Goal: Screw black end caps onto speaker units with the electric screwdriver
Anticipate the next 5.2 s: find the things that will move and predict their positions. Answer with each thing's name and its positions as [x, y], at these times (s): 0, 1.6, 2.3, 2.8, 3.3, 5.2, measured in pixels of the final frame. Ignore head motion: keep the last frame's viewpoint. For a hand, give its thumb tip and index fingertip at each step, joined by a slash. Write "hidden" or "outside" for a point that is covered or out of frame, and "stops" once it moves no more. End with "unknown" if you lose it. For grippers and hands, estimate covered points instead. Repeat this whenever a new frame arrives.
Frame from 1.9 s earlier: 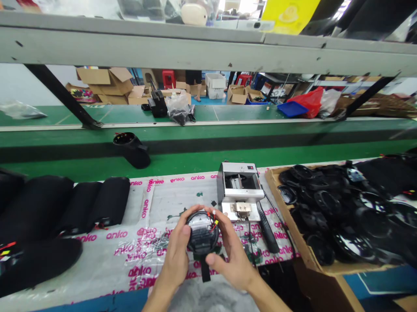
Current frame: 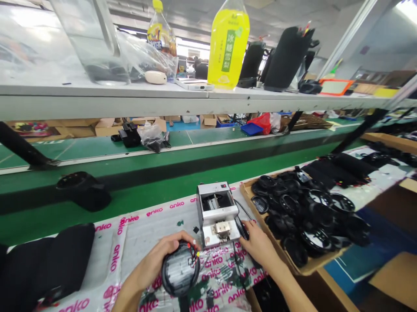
black cylindrical speaker with fitted end cap: [180, 269] [183, 273] [186, 276] [185, 275] stops
black electric screwdriver: [243, 231] [257, 235] [180, 237] [161, 240] [250, 218] [221, 233]
left hand: [182, 237]/[197, 249] [180, 243]/[198, 251] [183, 248]/[187, 255] unknown
right hand: [240, 233]/[238, 224] [296, 192]/[254, 218] [207, 220]/[137, 279] [174, 231]/[135, 283] [289, 217]/[214, 236] [180, 255]/[188, 270]

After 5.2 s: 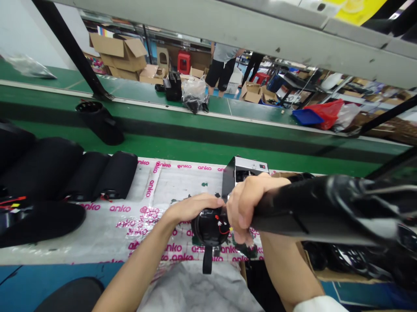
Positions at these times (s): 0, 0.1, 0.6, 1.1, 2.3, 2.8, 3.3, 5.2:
black electric screwdriver: [313, 210] [300, 198] [299, 212] [328, 224] hidden hidden hidden [294, 232]
right hand: [268, 212]/[243, 227] [296, 200]/[246, 216] unknown

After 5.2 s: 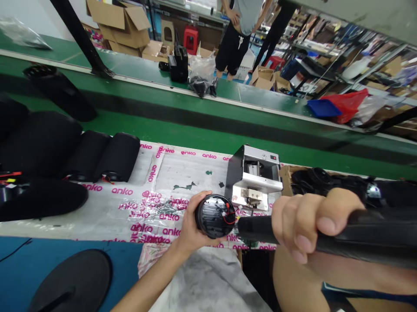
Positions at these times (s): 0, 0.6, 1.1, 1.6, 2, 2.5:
black electric screwdriver: [332, 234] [321, 232] [318, 231] [303, 285] [302, 286] hidden
right hand: [379, 270]/[330, 237] [403, 237]/[309, 230] [330, 278]/[303, 231] [300, 284]/[278, 308] [276, 286]/outside unknown

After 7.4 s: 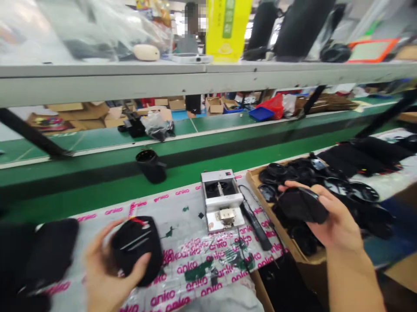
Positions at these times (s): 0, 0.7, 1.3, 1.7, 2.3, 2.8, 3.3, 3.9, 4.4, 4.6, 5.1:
black cylindrical speaker with red wires: [136, 250] [189, 238] [188, 240] [188, 252] [189, 252] [190, 252] [189, 255] [190, 256] [186, 257] stops
round black end cap with strap: [302, 205] [228, 231] [223, 237] [222, 241] [223, 242] [224, 242] [222, 243] stops
left hand: [154, 246]/[127, 224] [191, 248]/[181, 215] [191, 217]/[199, 223] [196, 231]/[209, 232] [198, 228]/[207, 234] [186, 237]/[197, 224] [191, 279]/[180, 232] [191, 265]/[178, 238] [173, 263]/[176, 258] [191, 259]/[198, 244] [194, 247]/[189, 249]
right hand: [314, 193]/[308, 201] [235, 229]/[218, 223] [230, 241]/[215, 222] [230, 243]/[215, 223] [229, 244]/[215, 223] [229, 244]/[216, 222] [229, 244]/[213, 224] [228, 249]/[214, 224] [228, 245]/[214, 220] [227, 249]/[215, 222] [225, 249]/[214, 224]

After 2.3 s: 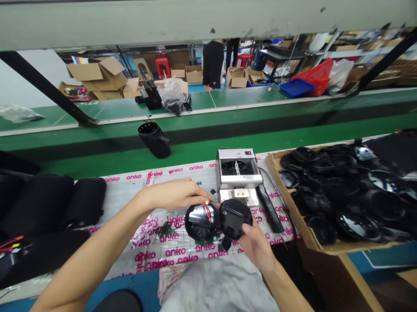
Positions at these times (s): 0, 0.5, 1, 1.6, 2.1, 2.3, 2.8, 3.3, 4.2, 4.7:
round black end cap with strap: [235, 218] [237, 219] [234, 219] [235, 221] [235, 220] [235, 220] [232, 221] [229, 213] [228, 215] [227, 216]
left hand: [212, 202]/[220, 209] [200, 209]/[210, 198] [202, 244]/[192, 203] [202, 233]/[191, 208] [186, 229]/[190, 226] [203, 228]/[211, 217] [207, 218]/[202, 219] [207, 220]/[201, 215] [207, 219]/[210, 219] [207, 218]/[211, 221]
right hand: [242, 221]/[228, 200] [243, 222]/[230, 199] [242, 222]/[227, 201] [241, 226]/[227, 201] [242, 223]/[228, 198] [240, 226]/[228, 199] [237, 226]/[228, 201] [229, 221]/[222, 193] [222, 229]/[219, 193] [220, 232]/[217, 195]

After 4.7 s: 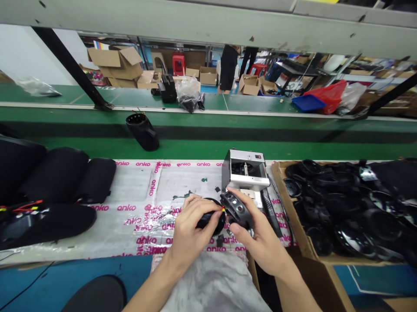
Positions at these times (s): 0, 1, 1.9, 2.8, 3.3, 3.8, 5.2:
round black end cap with strap: [237, 210] [219, 218] [209, 217] stops
left hand: [216, 210]/[221, 212] [207, 215]/[214, 211] [195, 207]/[208, 195] [191, 209]/[198, 204] [191, 207]/[205, 197] [190, 222]/[193, 206] [202, 197]/[216, 200]
right hand: [229, 223]/[228, 190] [216, 241]/[215, 194] [192, 239]/[215, 199] [221, 216]/[223, 203] [222, 220]/[220, 206] [222, 219]/[220, 206] [212, 236]/[219, 208]

